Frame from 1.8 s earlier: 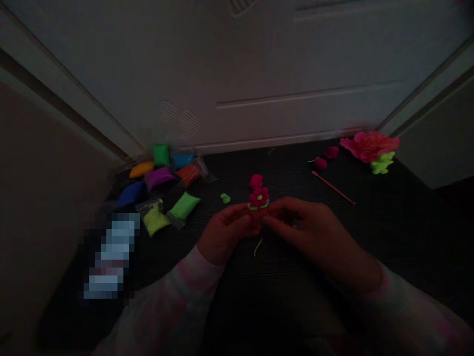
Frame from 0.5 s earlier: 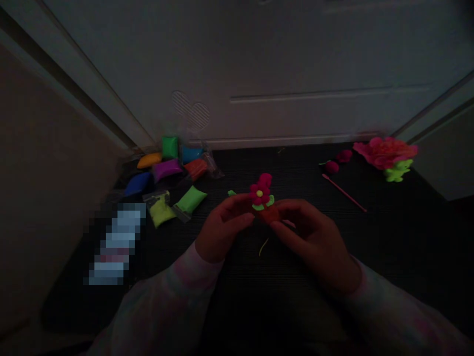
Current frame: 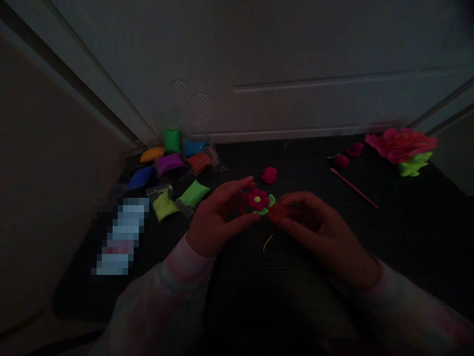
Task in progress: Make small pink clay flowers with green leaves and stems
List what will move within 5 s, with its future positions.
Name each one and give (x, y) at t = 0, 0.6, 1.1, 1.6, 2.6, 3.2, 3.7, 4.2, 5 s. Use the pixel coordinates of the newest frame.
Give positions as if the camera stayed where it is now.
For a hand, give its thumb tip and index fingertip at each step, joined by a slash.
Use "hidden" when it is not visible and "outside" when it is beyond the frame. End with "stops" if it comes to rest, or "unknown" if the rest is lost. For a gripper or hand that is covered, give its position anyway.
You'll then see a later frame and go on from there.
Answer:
pink clay flower in orange pot: (265, 205) (263, 207) (264, 205) (259, 201) (271, 199) (268, 199) (280, 224) (294, 238) (293, 234)
left hand: (258, 220)/(254, 180) (259, 215)/(262, 191) (263, 214)/(252, 179) (270, 222)/(255, 180) (263, 215)/(265, 199) (269, 221)/(263, 191) (281, 243)/(283, 210) (294, 269)/(300, 224) (292, 257)/(290, 221)
right hand: (279, 223)/(281, 208) (277, 223)/(277, 209) (277, 221)/(279, 205) (272, 220)/(271, 202) (276, 220)/(278, 204) (272, 217)/(272, 210) (340, 182)/(342, 176) (345, 194)/(346, 191) (304, 248)/(293, 208)

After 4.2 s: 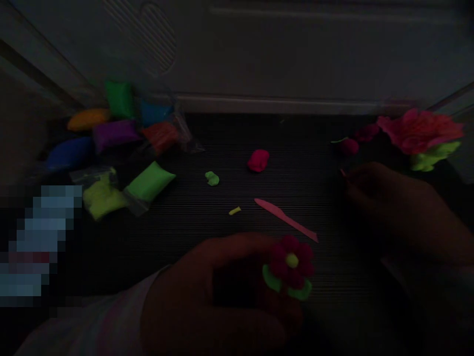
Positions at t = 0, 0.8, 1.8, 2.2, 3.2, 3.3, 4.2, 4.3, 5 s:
pink clay flower in orange pot: (288, 280) (285, 258) (299, 264) (300, 268) (295, 257) (295, 257) (294, 244) (292, 237) (277, 217)
left hand: (287, 351)/(300, 254) (280, 294)/(281, 236) (269, 266)/(299, 248) (271, 266)/(291, 250) (273, 264)/(281, 233) (276, 269)/(283, 234) (265, 249)/(276, 233) (265, 248)/(275, 233) (259, 232)/(264, 220)
right hand: (345, 190)/(346, 186) (298, 280)/(290, 219) (298, 271)/(289, 258) (302, 271)/(291, 273) (295, 269)/(305, 209) (289, 267)/(289, 214) (287, 250)/(273, 238) (284, 249)/(273, 237) (274, 233)/(266, 223)

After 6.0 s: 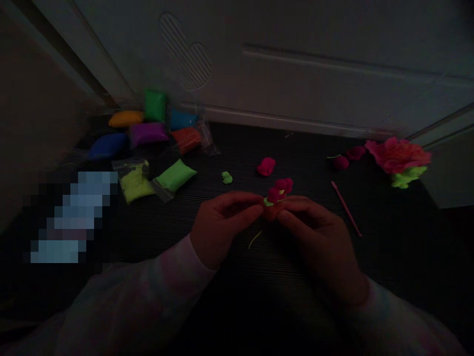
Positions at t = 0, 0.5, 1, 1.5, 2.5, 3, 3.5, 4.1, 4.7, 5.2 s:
pink clay flower in orange pot: (276, 198) (274, 190) (270, 191) (273, 191) (418, 168) (403, 172) (394, 173) (394, 174) (392, 176) (389, 178)
magenta clay lump: (355, 152) (355, 152) (355, 152) (355, 152) (355, 152) (355, 152) (355, 152) (355, 152) (355, 152) (357, 142)
left hand: (263, 210)/(263, 200) (262, 206)/(255, 199) (256, 205)/(258, 199) (261, 207)/(262, 198) (249, 197)/(248, 193) (251, 196)/(246, 191) (250, 196)/(248, 193) (199, 165)/(200, 164) (211, 171)/(211, 171) (226, 187)/(232, 188)
right hand: (276, 214)/(273, 209) (272, 210)/(274, 203) (272, 207)/(273, 193) (275, 207)/(274, 196) (391, 179)/(380, 175) (379, 176)/(376, 171) (375, 177)/(374, 172) (379, 182)/(373, 178) (388, 152)/(379, 146) unknown

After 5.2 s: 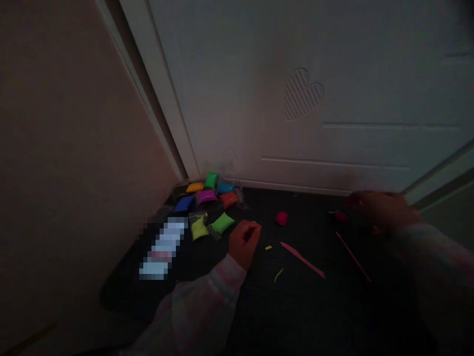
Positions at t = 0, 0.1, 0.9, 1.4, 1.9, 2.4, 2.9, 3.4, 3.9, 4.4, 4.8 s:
magenta clay lump: (344, 202) (342, 201) (287, 252) (290, 257) (289, 257) (288, 256) (287, 252) (269, 232) (239, 208) (250, 217) (253, 220)
left hand: (260, 230)/(263, 231) (265, 234)/(268, 233) (281, 247)/(286, 240) (284, 251)/(291, 245) (284, 253)/(291, 248) (284, 251)/(291, 247) (282, 250)/(289, 244) (263, 233)/(271, 224) (237, 209)/(239, 202) (258, 222)/(252, 211) (262, 226)/(257, 214)

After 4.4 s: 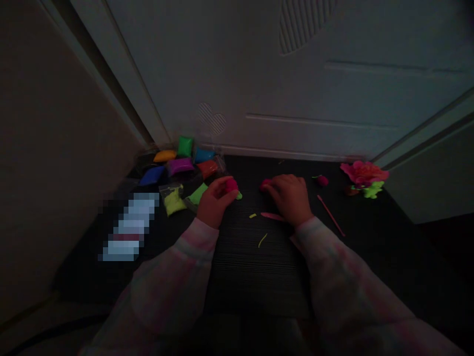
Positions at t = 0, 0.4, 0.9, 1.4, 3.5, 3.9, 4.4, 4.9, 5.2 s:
magenta clay lump: (231, 186) (235, 189) (237, 192) (256, 204) (270, 207) stops
pink plastic clay knife: (276, 217) (276, 217) (276, 217) (276, 217) (297, 202) (302, 205) stops
bag of dark brown clay: (147, 160) (147, 160) (147, 160) (147, 160) (151, 144) (257, 221) (258, 243) (263, 252) (264, 239)
left hand: (240, 191)/(233, 179) (244, 194)/(239, 182) (247, 198)/(242, 185) (261, 211)/(261, 197) (168, 141)/(168, 146) (249, 212)/(259, 211) (271, 257)/(270, 245) (268, 256)/(270, 250) (267, 243)/(263, 227)
right hand: (265, 187)/(266, 189) (265, 189)/(263, 186) (263, 189)/(262, 191) (284, 215)/(276, 209) (308, 207)/(305, 207) (292, 222)/(283, 209) (273, 244)/(269, 248) (273, 253)/(275, 259) (272, 247)/(275, 254)

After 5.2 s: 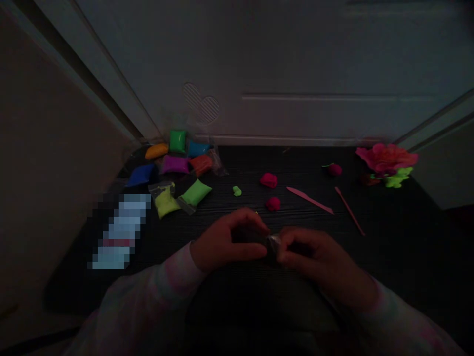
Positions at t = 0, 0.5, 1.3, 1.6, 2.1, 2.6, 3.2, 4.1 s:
bag of dark brown clay: (265, 245) (264, 213) (260, 218) (261, 218) (260, 220) (262, 225) (266, 236) (254, 224)
left hand: (268, 253)/(264, 231) (268, 243)/(267, 240) (259, 242)/(263, 249) (261, 242)/(263, 249) (261, 241)/(262, 249) (255, 239)/(253, 252) (267, 246)/(266, 219) (263, 236)/(255, 210)
right hand: (275, 256)/(279, 263) (271, 241)/(267, 245) (267, 246)/(267, 249) (267, 247)/(264, 252) (269, 244)/(270, 254) (274, 236)/(277, 244) (282, 237)/(285, 241) (332, 197)/(330, 194)

